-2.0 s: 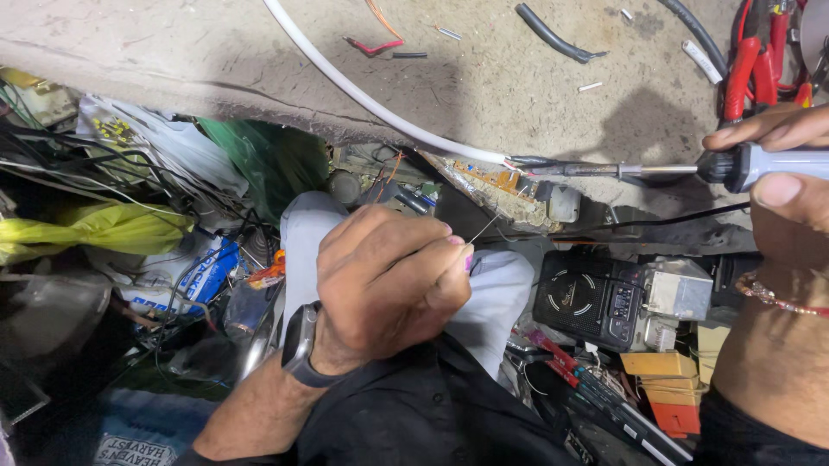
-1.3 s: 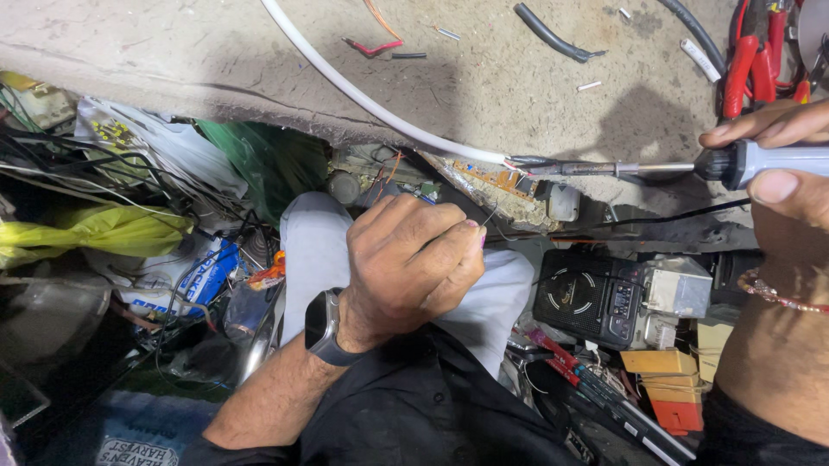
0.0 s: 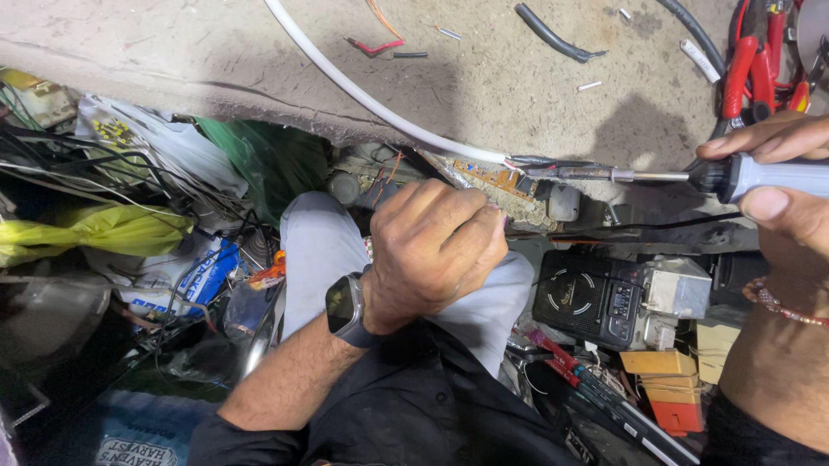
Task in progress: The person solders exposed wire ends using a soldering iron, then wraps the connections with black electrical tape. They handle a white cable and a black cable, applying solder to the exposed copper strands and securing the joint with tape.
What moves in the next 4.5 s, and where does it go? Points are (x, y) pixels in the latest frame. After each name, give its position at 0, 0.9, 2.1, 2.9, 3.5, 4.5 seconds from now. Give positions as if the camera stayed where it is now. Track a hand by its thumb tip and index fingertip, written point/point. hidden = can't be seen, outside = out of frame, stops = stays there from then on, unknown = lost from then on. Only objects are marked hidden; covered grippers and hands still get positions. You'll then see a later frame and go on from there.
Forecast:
soldering iron with grey handle: (710, 176) (695, 184) (690, 193) (705, 173) (712, 169) (714, 172)
small green box of solder wire: hidden hidden hidden (389, 214) (402, 226) (421, 228)
left hand: (498, 221)/(492, 217) (482, 222)/(473, 215) (478, 217)/(468, 209) (433, 215)/(427, 201) (451, 226)/(449, 210) (464, 225)/(459, 210)
right hand: (748, 195)/(768, 169) (733, 205)/(754, 175) (731, 214)/(751, 184) (755, 192)/(771, 163) (762, 182)/(771, 157) (761, 175)/(761, 155)

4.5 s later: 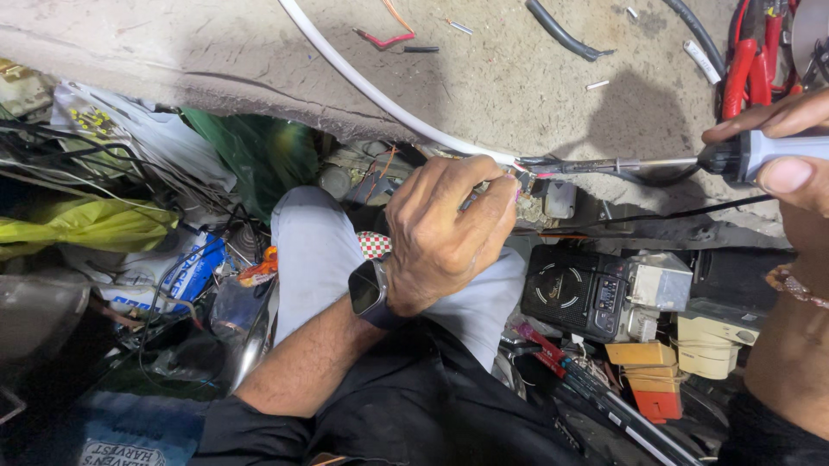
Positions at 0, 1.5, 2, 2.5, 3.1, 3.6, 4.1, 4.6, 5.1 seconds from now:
soldering iron with grey handle: (720, 159) hidden (821, 202) (820, 191) (764, 180) (746, 173) (734, 177) (734, 174) (744, 171)
small green box of solder wire: (471, 198) hidden hidden hidden (424, 252) (425, 226) (427, 222) (432, 218) (441, 211)

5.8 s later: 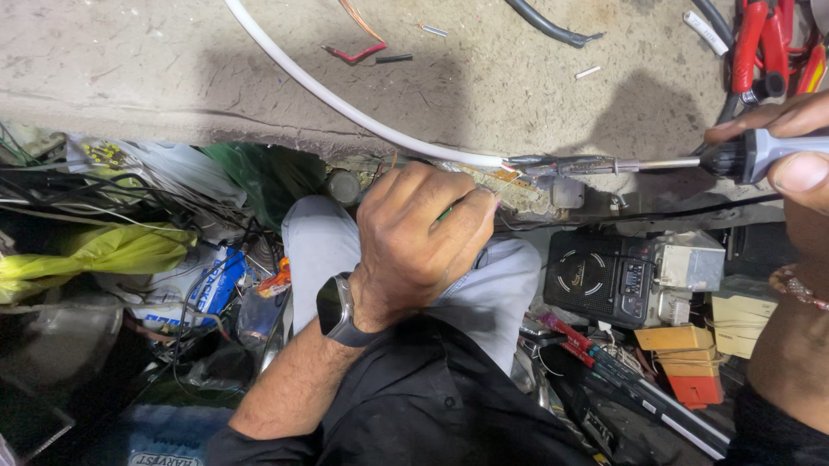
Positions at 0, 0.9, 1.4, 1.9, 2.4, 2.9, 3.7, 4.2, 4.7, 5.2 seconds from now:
soldering iron with grey handle: (723, 159) outside outside (805, 249) stops
small green box of solder wire: (444, 215) (436, 55) outside outside stops
white cable: (319, 91) (319, 91) (319, 91) (319, 91) (261, 32) (278, 36) (285, 34) (280, 34) (276, 34) (273, 39)
long black cable: (727, 110) (727, 110) (727, 110) (727, 110) (761, 139) (773, 121) (764, 117) (775, 125) (773, 128) (749, 128)

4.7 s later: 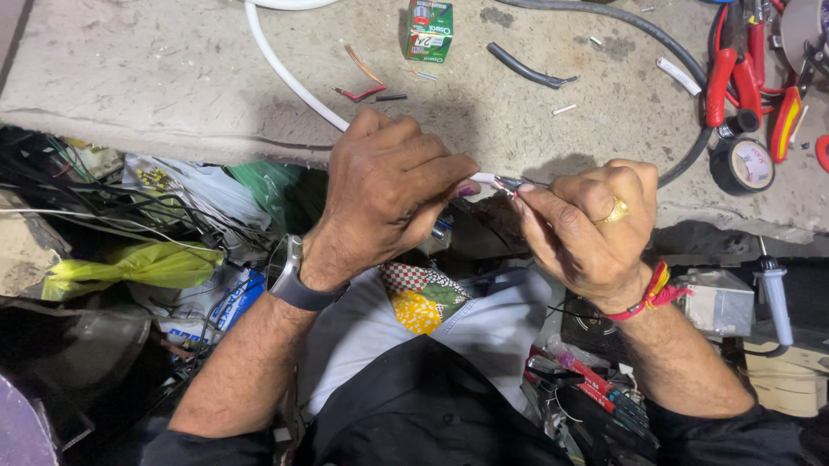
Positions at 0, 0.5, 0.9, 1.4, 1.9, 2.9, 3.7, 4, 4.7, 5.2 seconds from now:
white cable: (294, 84) (291, 87) (278, 81) (273, 79) (271, 75) (262, 68) (265, 70) stops
long black cable: (696, 151) (689, 153) (706, 155) (699, 159) (698, 166) (700, 172) (716, 172) (713, 162) (702, 144) (710, 154)
left hand: (459, 191)/(466, 171) (466, 186)/(470, 159) (456, 181)/(468, 156) (441, 182)/(466, 156) (444, 184)/(465, 164) (443, 190)/(459, 171) (459, 205)/(480, 179) (461, 197)/(480, 175) (477, 198)/(486, 176) (470, 203)/(491, 181)
right hand: (516, 197)/(530, 194) (512, 185)/(525, 174) (482, 203)/(549, 172) (486, 175)/(528, 166) (478, 178)/(524, 187) (483, 200)/(503, 210) (515, 210)/(519, 192) (500, 199)/(510, 188) (494, 204)/(499, 190) (497, 215)/(512, 194)

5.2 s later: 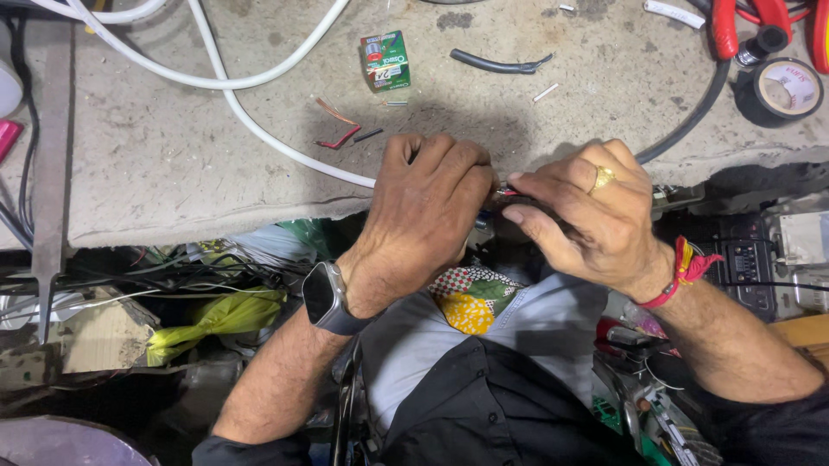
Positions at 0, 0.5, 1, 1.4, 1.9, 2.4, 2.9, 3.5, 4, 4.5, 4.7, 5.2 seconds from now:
white cable: (262, 135) (262, 136) (265, 139) (265, 136) (267, 139) (274, 143) (284, 149) (277, 147) (269, 140) (261, 135) (264, 138) (263, 129)
long black cable: (698, 113) (698, 120) (711, 124) (707, 120) (696, 122) (696, 122) (696, 122) (700, 110) (709, 109) (719, 98) (717, 96) (718, 85)
left hand: (478, 205)/(492, 179) (487, 207)/(496, 182) (464, 219)/(493, 189) (479, 215)/(494, 187) (485, 210)/(490, 183) (473, 201)/(490, 173) (471, 201)/(494, 171) (482, 211)/(491, 183) (435, 200)/(448, 172) (438, 191)/(442, 167) (459, 195)/(449, 175) (463, 187)/(469, 157)
right hand: (509, 209)/(518, 186) (508, 204)/(514, 195) (515, 207)/(522, 195) (506, 203)/(517, 194) (512, 221)/(535, 170) (574, 414)/(591, 353) (608, 401)/(632, 365) (506, 201)/(519, 189) (553, 193)/(555, 165) (557, 159)/(559, 142) (555, 171)/(553, 149) (547, 147)/(558, 131)

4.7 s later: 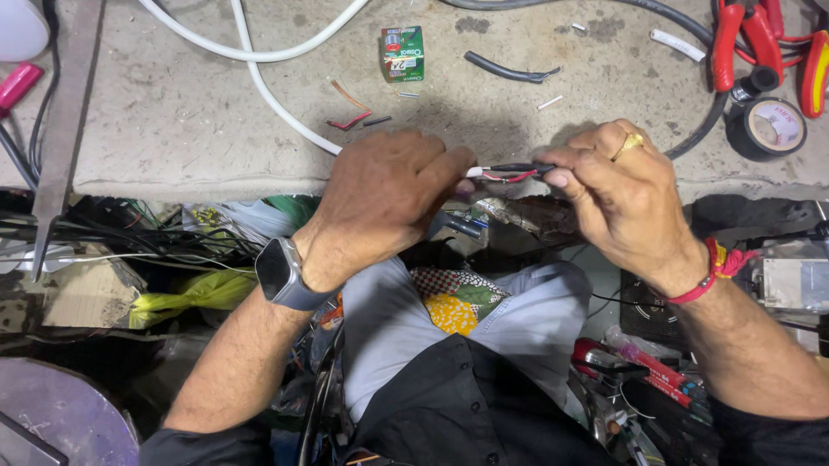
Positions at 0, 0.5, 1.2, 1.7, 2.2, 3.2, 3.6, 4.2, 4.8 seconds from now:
white cable: (281, 114) (281, 106) (291, 106) (312, 133) stops
long black cable: (706, 127) (708, 117) (726, 124) (693, 145) stops
roll of black electrical tape: (765, 129) (765, 129) (765, 129) (662, 232) (518, 271) (525, 287) (529, 273) (521, 272) (521, 268)
left hand: (458, 193)/(452, 173) (463, 185)/(472, 158) (457, 204)/(489, 171) (509, 266)/(512, 227) (507, 305)/(492, 267) (502, 297)/(505, 281) (491, 261)/(498, 234) (475, 227)/(493, 201) (478, 263)/(490, 231)
right hand: (551, 182)/(552, 160) (547, 159)/(558, 145) (638, 179)/(663, 145) (670, 260)/(673, 237) (519, 311)/(526, 284) (546, 303)/(542, 287) (550, 298)/(541, 283) (552, 304)/(525, 293) (534, 253)/(501, 249)

